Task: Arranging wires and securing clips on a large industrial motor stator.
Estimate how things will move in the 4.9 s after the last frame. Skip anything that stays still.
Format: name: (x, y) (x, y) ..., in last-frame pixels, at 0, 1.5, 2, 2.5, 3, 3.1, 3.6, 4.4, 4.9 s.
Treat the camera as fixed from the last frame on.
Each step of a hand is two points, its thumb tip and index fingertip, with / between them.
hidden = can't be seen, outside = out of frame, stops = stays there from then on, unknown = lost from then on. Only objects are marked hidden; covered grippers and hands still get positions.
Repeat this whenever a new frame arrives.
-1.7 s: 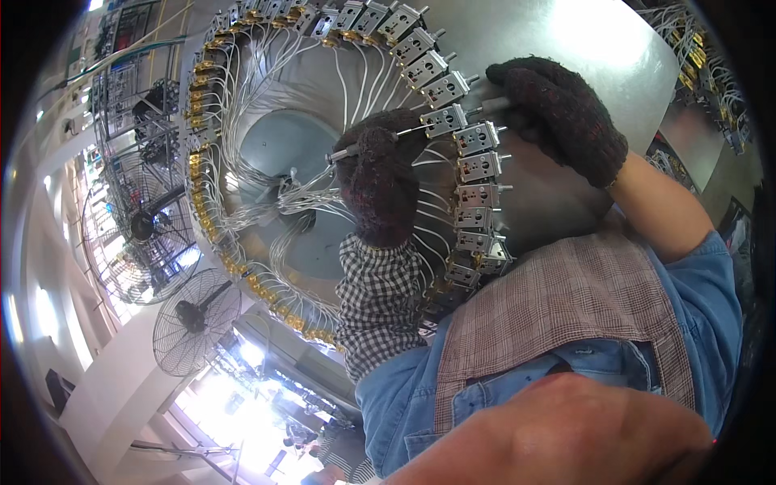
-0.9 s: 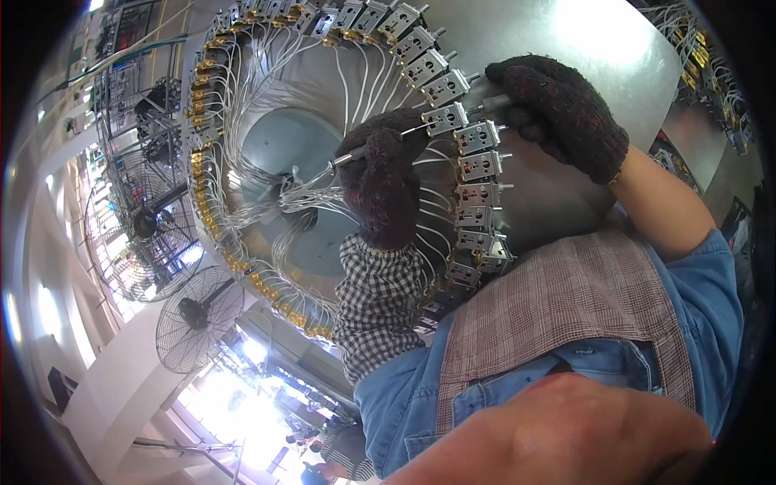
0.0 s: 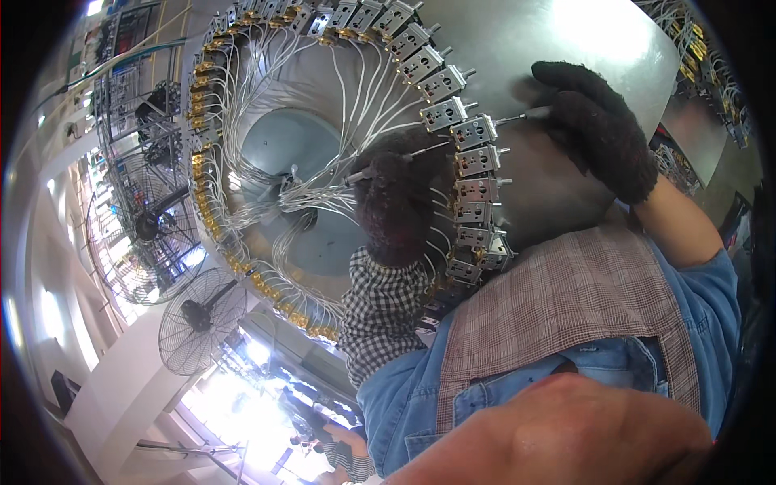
slim metal screwdriver: (390, 162) (385, 155) (384, 155) (379, 150) (320, 268) (373, 288) (511, 246) (488, 220) (477, 205)
gray-handled adjusting driver: (536, 113) (516, 119) (512, 119) (533, 109) (505, 85) hidden hidden hidden hidden
left hand: (378, 156)/(413, 138) (375, 143)/(403, 134) (376, 149)/(401, 133) (358, 142)/(388, 125) (359, 262)/(364, 237) (381, 276)/(388, 261) (505, 241)/(490, 224) (458, 206)/(436, 207) (465, 201)/(440, 202)
right hand: (563, 96)/(539, 71) (539, 100)/(516, 82) (537, 106)/(513, 82) (556, 102)/(533, 76) (543, 113)/(511, 71) (513, 167)/(465, 134) (494, 188)/(436, 172) (488, 211)/(439, 187) (477, 198)/(449, 178)

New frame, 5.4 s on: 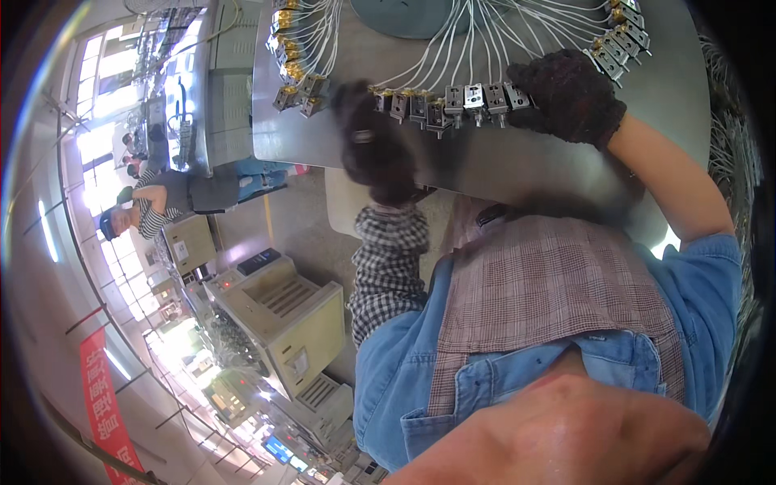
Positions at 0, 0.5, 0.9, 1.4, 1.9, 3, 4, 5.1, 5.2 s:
slim metal screwdriver: (363, 136) (415, 126) (448, 122) (340, 107) (371, 58) (436, 77) hidden (506, 9) (524, 9)
gray-handled adjusting driver: hidden hidden hidden hidden hidden hidden (620, 125) (657, 162) (673, 166)
left hand: (386, 119)/(373, 96) (428, 85)/(423, 78) (448, 105)/(441, 92) (367, 94)/(369, 85) (380, 75)/(393, 67) (453, 98)/(454, 81) (337, 111)/(348, 84) (510, 1)/(530, 17) outside/(546, 15)
right hand: (520, 112)/(524, 75) (525, 118)/(527, 75) (525, 119)/(527, 72) (527, 120)/(525, 72) (521, 118)/(521, 72) (519, 119)/(525, 78) (504, 115)/(513, 82) (632, 166)/(652, 164) (655, 171)/(672, 165)

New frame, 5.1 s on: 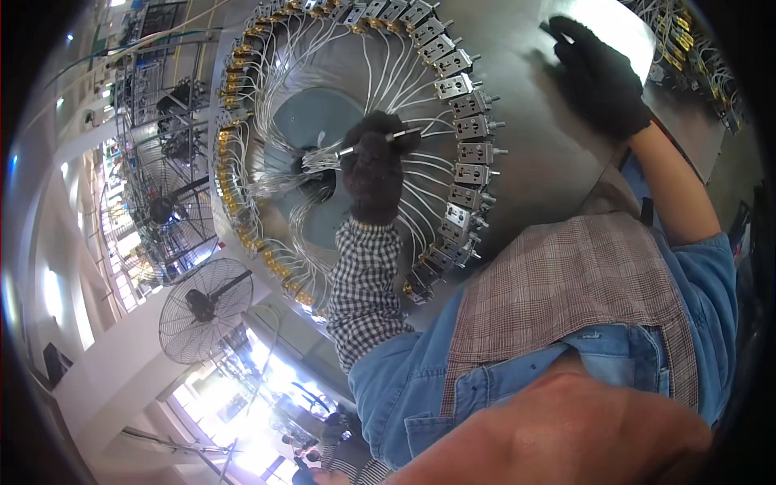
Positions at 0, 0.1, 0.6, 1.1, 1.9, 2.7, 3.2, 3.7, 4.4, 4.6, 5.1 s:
slim metal screwdriver: (376, 142) (379, 125) (373, 82) (381, 75) (392, 78) (395, 91) stops
gray-handled adjusting driver: (554, 32) (558, 14) outside (505, 12) (488, 44) (482, 37) stops
left hand: (367, 137)/(389, 118) (367, 117)/(389, 101) (368, 68)/(384, 66) (364, 69)/(378, 53) (380, 82)/(397, 60) (380, 83)/(400, 70) (389, 84)/(399, 71) (378, 81)/(399, 71) (390, 77)/(408, 70) stops
right hand: (558, 64)/(557, 38) (564, 37)/(556, 12) (538, 1)/outside (527, 1)/outside (512, 25)/(497, 22) (499, 21)/(480, 6) (505, 33)/(478, 11) (494, 14)/(478, 13) (494, 9)/(488, 5) (495, 13)/(480, 11) (492, 13)/(483, 15)

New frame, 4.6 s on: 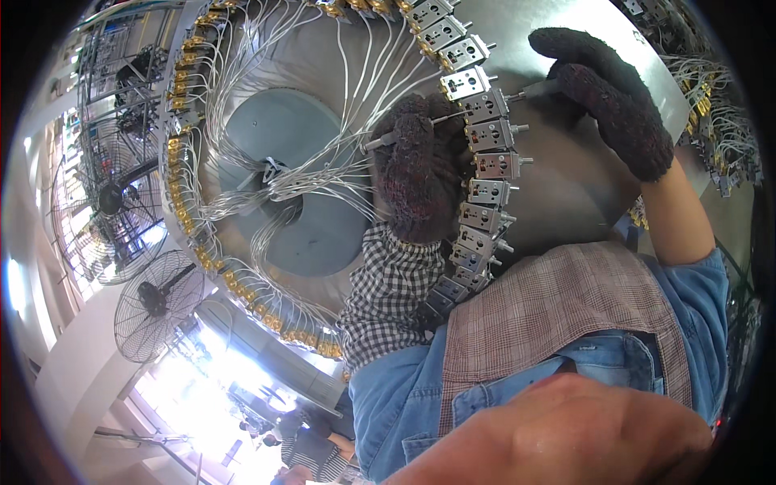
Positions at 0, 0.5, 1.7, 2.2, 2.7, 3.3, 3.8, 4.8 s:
slim metal screwdriver: (412, 131) (414, 129) (411, 148) (409, 148) (412, 148) stops
gray-handled adjusting driver: (540, 89) (540, 88) (551, 129) (547, 131) (550, 131) (551, 127) stops
left hand: (408, 112)/(434, 101) (418, 111)/(440, 96) (415, 135)/(428, 118) (413, 129)/(439, 124) (415, 131)/(438, 115) (425, 126)/(452, 116) (422, 125)/(441, 114) (421, 126)/(444, 120)
right hand: (568, 67)/(539, 48) (560, 62)/(538, 52) (581, 117)/(563, 79) (575, 126)/(558, 89) (579, 111)/(556, 84) (575, 114)/(559, 89) (583, 115)/(561, 83) (576, 104)/(552, 82)

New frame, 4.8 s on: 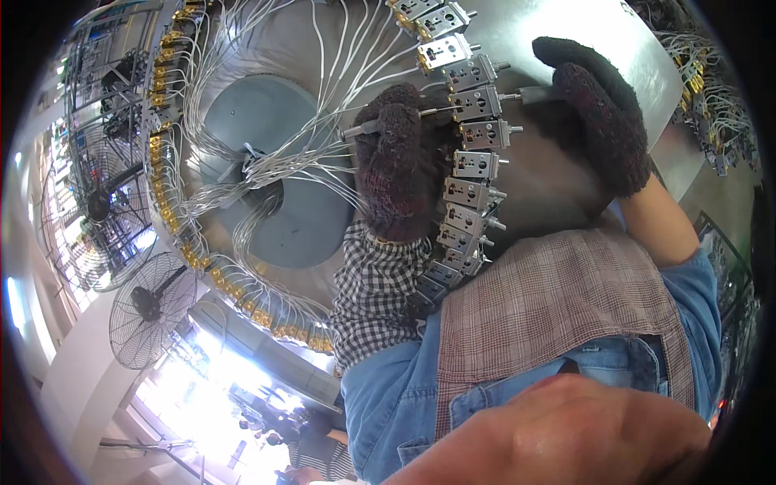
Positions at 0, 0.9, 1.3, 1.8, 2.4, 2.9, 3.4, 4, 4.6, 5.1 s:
slim metal screwdriver: (395, 120) (392, 148) (394, 149) (401, 150) (390, 147) (393, 145) (394, 144) (399, 148) (400, 142) (391, 141)
gray-handled adjusting driver: (538, 93) (550, 134) (542, 133) stops
left hand: (400, 100)/(424, 93) (390, 142)/(408, 121) (398, 135)/(421, 119) (402, 139)/(419, 115) (393, 134)/(407, 116) (392, 135)/(407, 116) (396, 133)/(416, 112) (403, 132)/(406, 115) (398, 126)/(422, 107) (396, 132)/(409, 104)
right hand: (566, 72)/(539, 51) (582, 125)/(562, 86) (572, 138)/(555, 87) (566, 130)/(552, 98) (576, 133)/(554, 95) (577, 136)/(566, 88) (580, 140)/(563, 91) (564, 136)/(551, 107) (576, 120)/(551, 89) (567, 135)/(557, 84)

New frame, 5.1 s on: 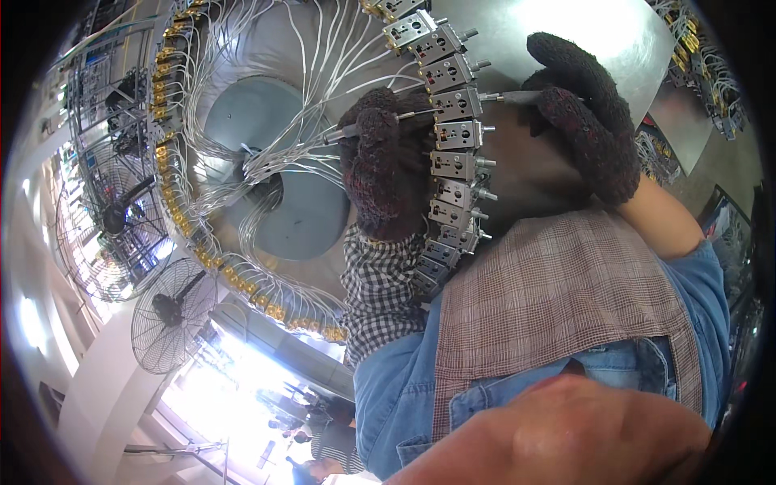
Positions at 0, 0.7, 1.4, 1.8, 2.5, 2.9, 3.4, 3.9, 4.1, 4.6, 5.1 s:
slim metal screwdriver: (375, 124) (379, 125) (368, 135) (376, 147) (378, 143) (378, 146) (379, 144) (375, 144) stops
gray-handled adjusting driver: (521, 97) (521, 95) (527, 97) (527, 128) (522, 131) (525, 132) (520, 131) (515, 128) stops
left hand: (376, 114)/(391, 87) (381, 114)/(403, 102) (365, 124)/(383, 105) (372, 138)/(382, 122) (363, 141)/(382, 111) (361, 141)/(380, 114) (360, 139)/(382, 111) (366, 139)/(388, 119) (363, 143)/(387, 116) (379, 134)/(382, 121) (366, 134)/(374, 113)
right hand: (550, 96)/(533, 47) (548, 66)/(522, 58) (561, 89)/(538, 47) (556, 129)/(537, 91) (547, 143)/(534, 108) (554, 131)/(528, 104) (554, 132)/(523, 111) (543, 140)/(530, 109) (544, 135)/(532, 102) (527, 146)/(518, 105) (538, 150)/(523, 103)

